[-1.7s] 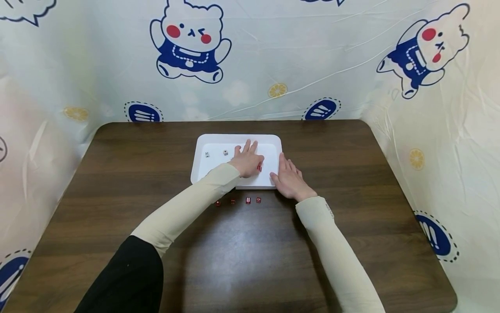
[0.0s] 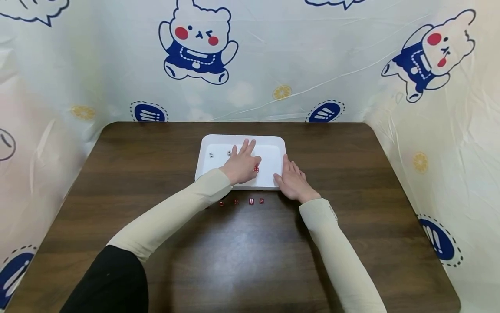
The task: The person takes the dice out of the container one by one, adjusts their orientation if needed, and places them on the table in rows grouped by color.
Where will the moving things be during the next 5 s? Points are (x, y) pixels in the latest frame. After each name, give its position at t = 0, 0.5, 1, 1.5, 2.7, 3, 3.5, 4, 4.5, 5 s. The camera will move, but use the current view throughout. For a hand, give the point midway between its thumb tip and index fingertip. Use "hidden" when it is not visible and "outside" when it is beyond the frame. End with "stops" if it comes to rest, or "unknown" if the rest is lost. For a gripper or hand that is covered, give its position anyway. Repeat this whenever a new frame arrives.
red die: (256, 169) (258, 176) (263, 184) (268, 190) (275, 201) stops
left hand: (249, 169) (250, 177) (255, 186) (260, 193) (267, 203) (268, 202) (269, 201) (272, 199) (227, 157) (182, 166)

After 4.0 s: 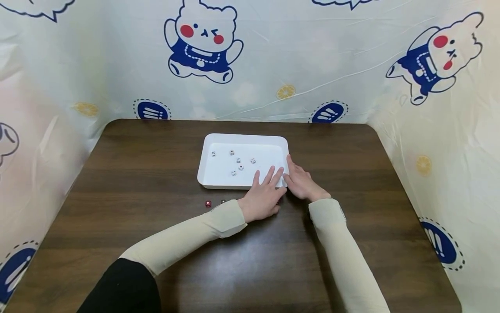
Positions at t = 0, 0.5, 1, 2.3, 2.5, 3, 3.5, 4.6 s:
left hand: (274, 199) (230, 156) (185, 164) (191, 169) stops
right hand: (279, 163) (278, 164) (279, 164) (254, 142) (241, 138) (215, 152) (205, 156) (205, 165)

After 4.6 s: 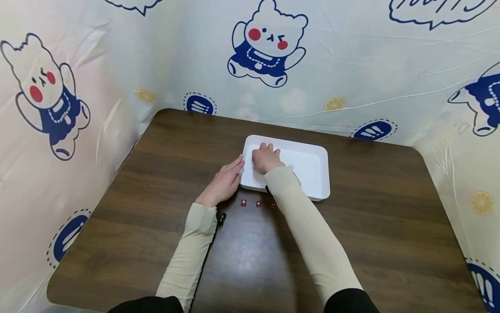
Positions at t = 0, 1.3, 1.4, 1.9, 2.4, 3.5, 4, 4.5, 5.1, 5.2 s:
white die: (253, 159) (257, 163) (257, 163) (258, 165) (259, 165) (260, 166) (258, 171) (255, 178) (248, 193) (248, 195)
right hand: (247, 164) (251, 165) (251, 165) (252, 166) (252, 168) (253, 170) (251, 174) (247, 182) (241, 197) (241, 200)

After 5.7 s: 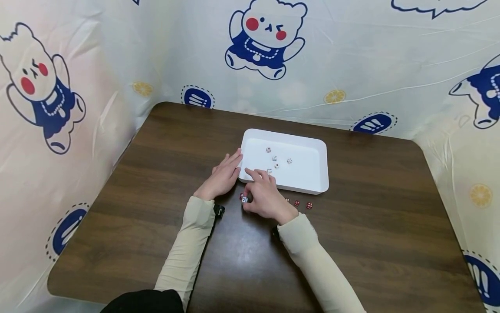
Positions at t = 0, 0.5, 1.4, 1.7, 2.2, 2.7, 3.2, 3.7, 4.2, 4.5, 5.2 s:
white die: (245, 199) (243, 205) (241, 208) stops
right hand: (238, 204) (237, 208) (235, 211) (234, 211) (234, 212) (234, 212) (234, 212) (237, 198) (252, 178) (255, 170) (270, 145)

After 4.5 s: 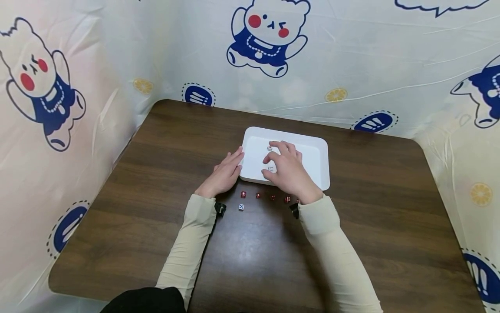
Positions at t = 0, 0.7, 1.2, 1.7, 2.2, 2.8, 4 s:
right hand: (257, 168) (272, 143) (269, 137) (266, 141) (263, 146) stops

